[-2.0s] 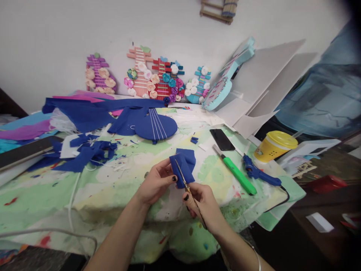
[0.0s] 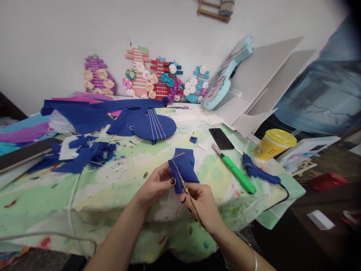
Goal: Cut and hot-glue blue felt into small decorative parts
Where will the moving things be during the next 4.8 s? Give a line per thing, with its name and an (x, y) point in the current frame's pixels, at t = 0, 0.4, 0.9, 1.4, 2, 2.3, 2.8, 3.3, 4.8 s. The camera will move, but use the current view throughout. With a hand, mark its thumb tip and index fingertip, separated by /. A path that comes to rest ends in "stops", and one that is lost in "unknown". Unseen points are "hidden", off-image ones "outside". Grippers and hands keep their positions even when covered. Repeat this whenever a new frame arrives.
gold-handled scissors: (186, 188) (185, 189) (187, 188) (220, 161) (188, 143) (194, 124) (185, 125) (179, 133) (176, 136)
larger blue felt piece: (186, 167) (187, 166) (188, 166) (186, 169) (186, 169) (187, 149) (178, 134) (182, 130) (182, 130)
narrow blue felt strip: (175, 178) (175, 178) (176, 178) (163, 162) (161, 152) (156, 138) (159, 129) (166, 142) (160, 135)
left hand: (178, 180)/(183, 159) (178, 181)/(184, 163) (179, 182)/(185, 168) (168, 164)/(170, 159) (166, 155)/(166, 151) (162, 141)/(161, 138) (164, 131)/(162, 129) (171, 144)/(172, 144) (166, 138)/(165, 137)
right hand: (174, 196)/(182, 201) (176, 198)/(179, 202) (176, 194)/(178, 200) (211, 163)/(208, 165) (187, 153)/(188, 148) (194, 132)/(194, 128) (177, 125)/(182, 129) (167, 139)/(173, 134) (166, 141)/(167, 137)

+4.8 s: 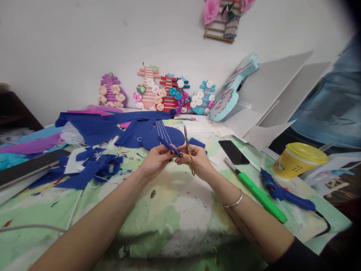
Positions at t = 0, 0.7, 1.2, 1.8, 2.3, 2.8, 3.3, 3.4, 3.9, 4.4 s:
narrow blue felt strip: (171, 149) (166, 146) (163, 143) stops
left hand: (178, 152)/(176, 151) (174, 152)/(172, 143) (169, 147)/(167, 140) (169, 148)/(166, 140) (170, 149)/(167, 141) (169, 148)/(167, 140) (170, 150)/(168, 142) (170, 151)/(168, 142) (171, 149)/(168, 142) (172, 152)/(169, 144)
right hand: (178, 155)/(178, 150) (179, 163)/(180, 147) (184, 164)/(185, 145) (185, 165)/(185, 146) (185, 164)/(186, 147) (186, 165)/(186, 146) (184, 164)/(185, 147) (185, 165)/(185, 147) (184, 164)/(185, 147) (183, 167)/(184, 149)

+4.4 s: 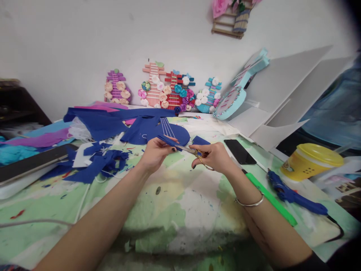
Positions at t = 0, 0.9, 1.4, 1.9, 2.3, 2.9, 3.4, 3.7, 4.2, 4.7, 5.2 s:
gold-handled scissors: (192, 151) (190, 152) (190, 151) (190, 152) (189, 153) (189, 152) (202, 146) (204, 145) (204, 145) (206, 143) (193, 155)
narrow blue felt strip: (169, 142) (169, 143) (170, 143) (170, 144) (171, 144) (171, 143) (180, 150) (189, 152) (188, 152) (184, 147) (178, 144)
left hand: (179, 149)/(175, 141) (180, 151)/(176, 143) (180, 150)/(176, 142) (181, 151)/(177, 144) (181, 152)/(178, 144) (181, 151)/(177, 143) (187, 153)/(187, 150) (190, 161)/(192, 160) (190, 159)/(190, 157) (185, 154)/(183, 155) (180, 143)/(180, 146)
right hand: (189, 165)/(190, 147) (187, 167)/(188, 148) (187, 165)/(188, 148) (185, 167)/(186, 149) (185, 167)/(186, 150) (185, 165)/(186, 148) (190, 149)/(190, 147) (193, 149)/(192, 144) (193, 150)/(197, 149) (195, 143)/(199, 149) (186, 159)/(194, 166)

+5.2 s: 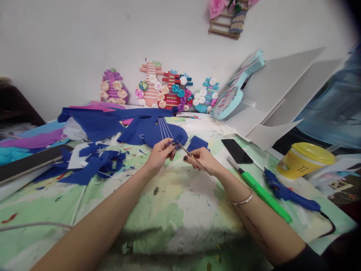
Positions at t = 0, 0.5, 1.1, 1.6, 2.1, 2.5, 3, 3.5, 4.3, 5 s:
right hand: (184, 159)/(192, 165) (182, 161)/(186, 165) (183, 158)/(191, 166) (183, 158)/(195, 165) (186, 151)/(189, 159) (184, 156)/(187, 158) (183, 158)/(187, 159) (181, 157)/(188, 159) (184, 155)/(192, 159) (182, 157)/(188, 158)

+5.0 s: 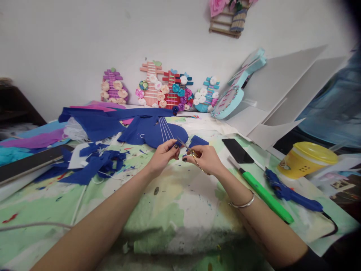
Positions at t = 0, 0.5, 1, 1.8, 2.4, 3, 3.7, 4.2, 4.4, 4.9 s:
right hand: (183, 157)/(188, 158) (182, 157)/(191, 160) (182, 157)/(194, 161) (182, 157)/(194, 159) (183, 157)/(194, 159) (183, 156)/(194, 159) (182, 157)/(194, 158) (182, 157)/(193, 158) (182, 157)/(193, 158) (185, 154)/(197, 158)

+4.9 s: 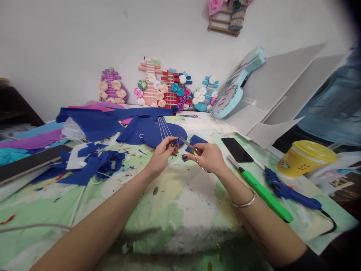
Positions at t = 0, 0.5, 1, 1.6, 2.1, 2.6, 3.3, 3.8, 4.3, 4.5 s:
gold-handled scissors: (192, 148) (191, 150) (197, 151) (195, 164) (195, 164) (192, 159) (199, 149) (190, 150) stops
narrow blue felt strip: (174, 144) (175, 144) (175, 144) (180, 155) (181, 155) (178, 147) (174, 142) (175, 145) stops
left hand: (176, 144)/(179, 141) (177, 144)/(180, 141) (179, 146)/(180, 141) (187, 159)/(186, 154) (187, 160)/(186, 158) (181, 147)/(182, 148) (176, 144)/(178, 145) (179, 145)/(180, 146) stops
right hand: (184, 154)/(196, 157) (183, 154)/(194, 158) (192, 159)/(197, 155) (186, 152)/(193, 161) (183, 153)/(184, 156) (196, 161)/(197, 157) (190, 153)/(194, 150) (182, 161)/(192, 155) stops

